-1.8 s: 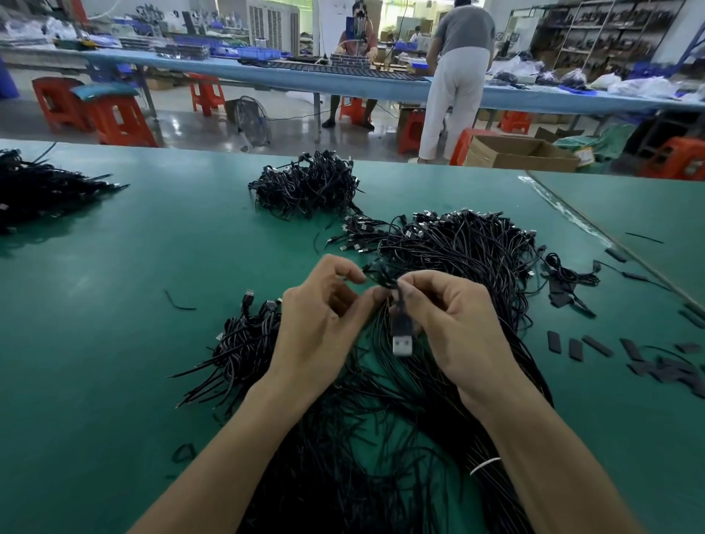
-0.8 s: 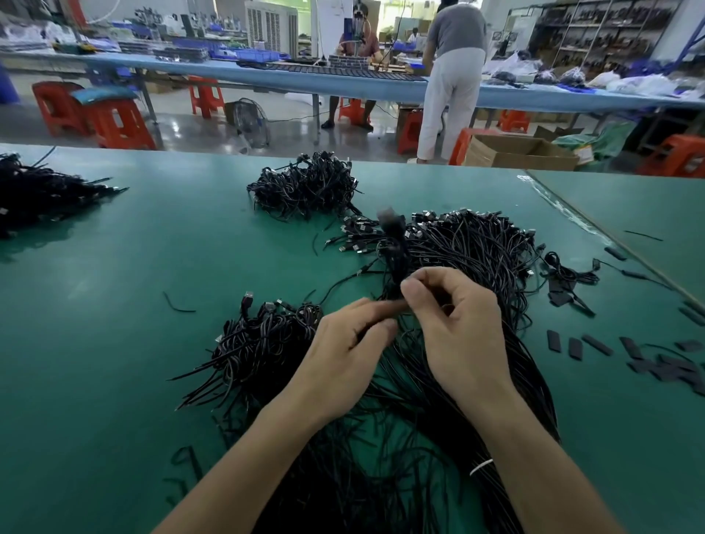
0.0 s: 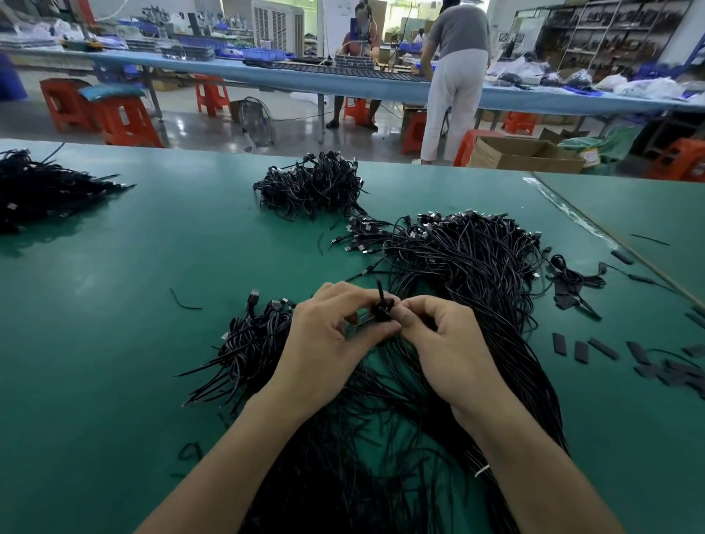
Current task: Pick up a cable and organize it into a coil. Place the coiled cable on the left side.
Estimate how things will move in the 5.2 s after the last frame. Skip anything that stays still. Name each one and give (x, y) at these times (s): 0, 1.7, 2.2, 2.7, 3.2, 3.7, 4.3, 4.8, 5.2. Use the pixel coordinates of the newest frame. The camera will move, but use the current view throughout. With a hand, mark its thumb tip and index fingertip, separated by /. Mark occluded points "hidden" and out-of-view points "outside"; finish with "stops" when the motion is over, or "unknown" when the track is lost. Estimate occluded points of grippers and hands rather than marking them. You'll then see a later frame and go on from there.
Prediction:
black USB cable: hidden hidden (384, 316) (377, 300) (403, 282) (406, 259) (403, 290) (440, 277) (427, 272)
left hand: (396, 322)/(396, 297) (356, 324)/(339, 325) (387, 321)/(385, 267) (365, 267)/(382, 286) (394, 255)/(366, 275) (334, 253)/(324, 272) (401, 277)/(392, 299) (441, 290)/(429, 360) (429, 267)/(408, 332)
right hand: (389, 302)/(383, 319) (437, 370)/(446, 382) (360, 306)/(358, 326) (396, 309)/(420, 345) (413, 266)/(386, 281) (524, 262)/(496, 279) (399, 295)/(391, 320) (452, 241)/(436, 274) (441, 260)/(429, 263)

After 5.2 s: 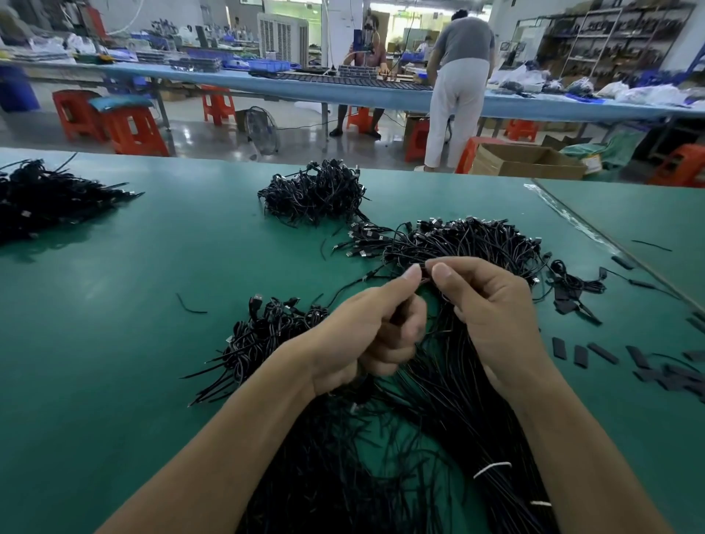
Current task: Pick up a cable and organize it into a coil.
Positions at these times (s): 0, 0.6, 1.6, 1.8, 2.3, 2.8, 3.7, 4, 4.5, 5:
black USB cable: (423, 275) (378, 299) (367, 303) (386, 321) (346, 305) (388, 340) (387, 352) (386, 346) (376, 339) (360, 299)
left hand: (424, 271)/(405, 332) (379, 271)/(402, 284) (358, 230)/(404, 238) (390, 273)/(410, 311) (355, 228)/(380, 250) (402, 290)/(407, 346) (397, 289)/(376, 336) (400, 281)/(429, 323) (378, 291)/(377, 355) (358, 271)/(358, 325)
right hand: (437, 264)/(425, 267) (393, 313)/(385, 334) (373, 324)/(373, 357) (391, 306)/(394, 340) (380, 302)/(368, 332) (395, 312)/(399, 335) (391, 315)/(403, 316) (386, 304)/(395, 308) (375, 319)/(386, 313) (362, 406)/(357, 380)

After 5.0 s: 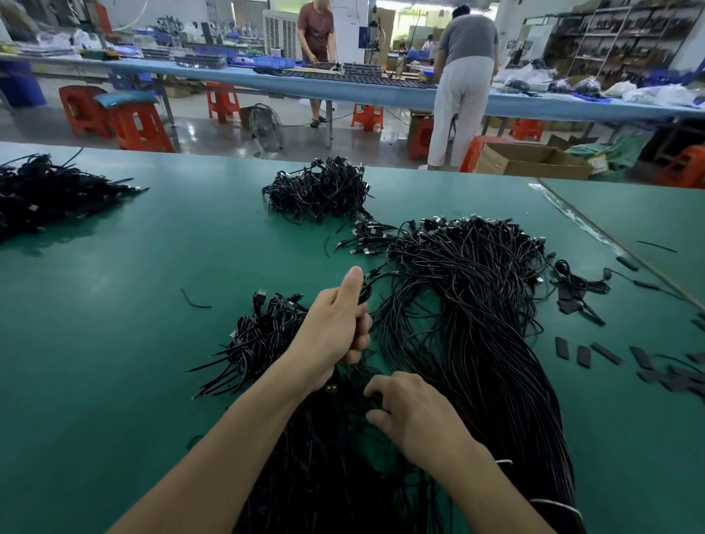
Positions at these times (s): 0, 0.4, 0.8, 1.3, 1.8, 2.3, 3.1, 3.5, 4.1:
black USB cable: (363, 295) (366, 293) (359, 296) (374, 293) (396, 308) (380, 287) (375, 288) (365, 335) (389, 341)
black twist tie: hidden hidden hidden hidden (414, 301) (350, 269) (339, 272) hidden hidden
left hand: (362, 267)/(362, 320) (361, 265)/(367, 321) (349, 254)/(361, 316) (369, 261)/(377, 304) (398, 270)/(401, 319) (358, 246)/(404, 267) (362, 246)/(375, 310) (379, 298)/(379, 321) (440, 376)/(415, 361)
right hand: (364, 402)/(359, 376) (357, 407)/(344, 393) (364, 404)/(352, 378) (376, 398)/(359, 389) (420, 282)/(418, 274) (381, 305)/(383, 292) (378, 307)/(375, 316) (379, 326)/(375, 321) (382, 315)/(384, 321)

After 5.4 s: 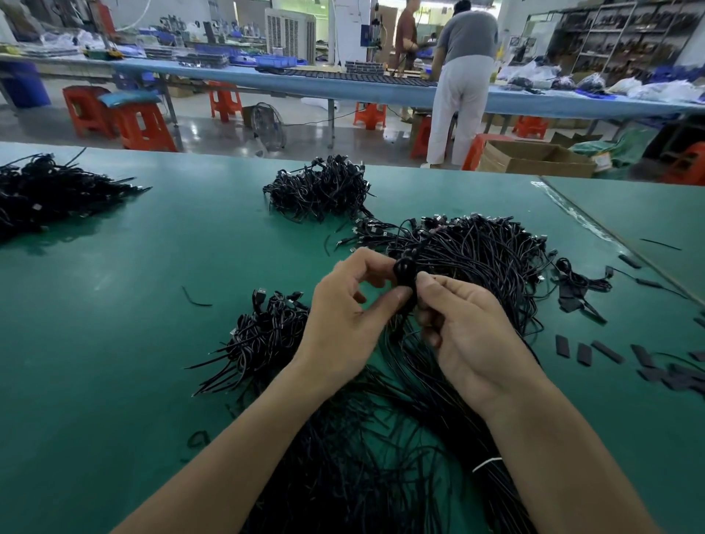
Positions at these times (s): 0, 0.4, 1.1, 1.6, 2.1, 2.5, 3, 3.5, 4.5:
black USB cable: (405, 281) (400, 276) (397, 279) (383, 292) (388, 294) (402, 284) (400, 280) (383, 291) (394, 282)
left hand: (406, 288)/(404, 276) (390, 283)/(402, 276) (402, 302)/(371, 249) (389, 285)/(354, 288) (386, 293)/(406, 279) (413, 304)/(405, 275) (404, 297)/(404, 246) (382, 293)/(407, 300) (399, 296)/(410, 277)
right hand: (414, 275)/(406, 292) (408, 275)/(396, 289) (408, 283)/(399, 301) (398, 278)/(390, 291) (405, 282)/(404, 285) (408, 284)/(409, 288) (411, 285)/(402, 296) (398, 288)/(389, 304) (407, 284)/(403, 284)

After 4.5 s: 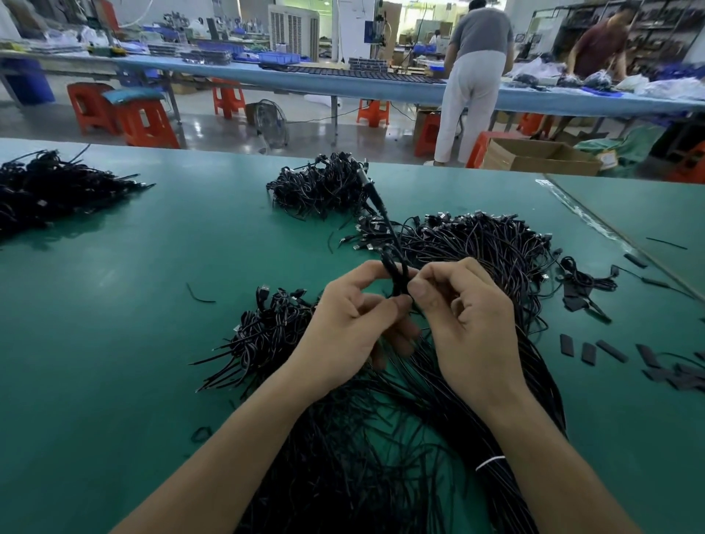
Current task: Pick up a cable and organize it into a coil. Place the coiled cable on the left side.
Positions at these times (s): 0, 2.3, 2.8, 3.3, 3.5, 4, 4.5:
black USB cable: hidden (356, 341) (379, 281) (391, 297) (402, 278) (461, 268) (376, 317)
left hand: (404, 294)/(415, 274) (348, 235)/(363, 247) (260, 222)/(289, 255) (387, 285)/(383, 288) (392, 268)/(390, 274) (445, 293)/(428, 376) (369, 238)/(407, 258)
right hand: (412, 281)/(408, 282) (383, 336)/(418, 370) (503, 286)/(504, 314) (376, 290)/(376, 300) (418, 275)/(411, 299) (498, 244)/(475, 260) (396, 318)/(400, 356)

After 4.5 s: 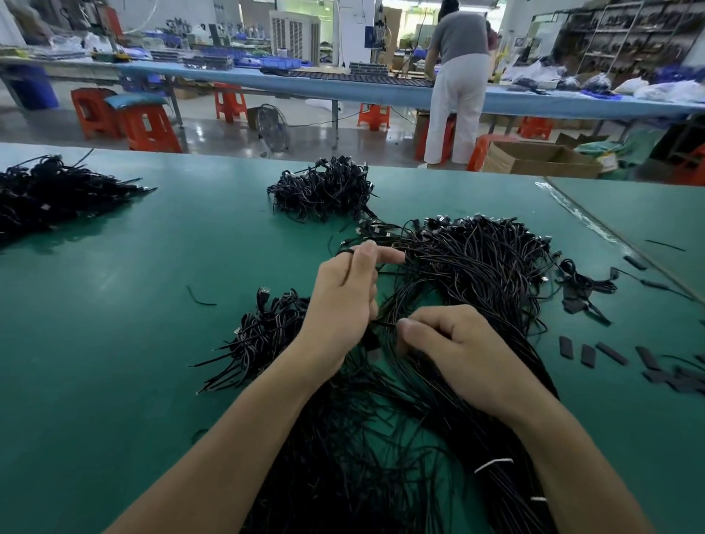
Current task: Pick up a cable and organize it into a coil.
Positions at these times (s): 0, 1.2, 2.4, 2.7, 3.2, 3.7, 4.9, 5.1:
black USB cable: (374, 319) (391, 335) (373, 333) (375, 341) (390, 342) (369, 324) (356, 286) (377, 295)
black twist tie: hidden hidden hidden hidden hidden hidden (381, 423) (397, 297)
left hand: (367, 241)/(405, 260) (407, 277)/(419, 345) (403, 291)/(378, 357) (401, 295)/(353, 341) (398, 275)/(437, 336) (367, 284)/(355, 341) (348, 252)/(338, 304) (373, 255)/(364, 313)
right hand: (394, 320)/(398, 358) (396, 300)/(395, 325) (403, 312)/(407, 311) (396, 317)/(408, 326) (388, 302)/(405, 310) (368, 356)/(386, 344) (362, 379)/(369, 392) (398, 292)/(391, 299)

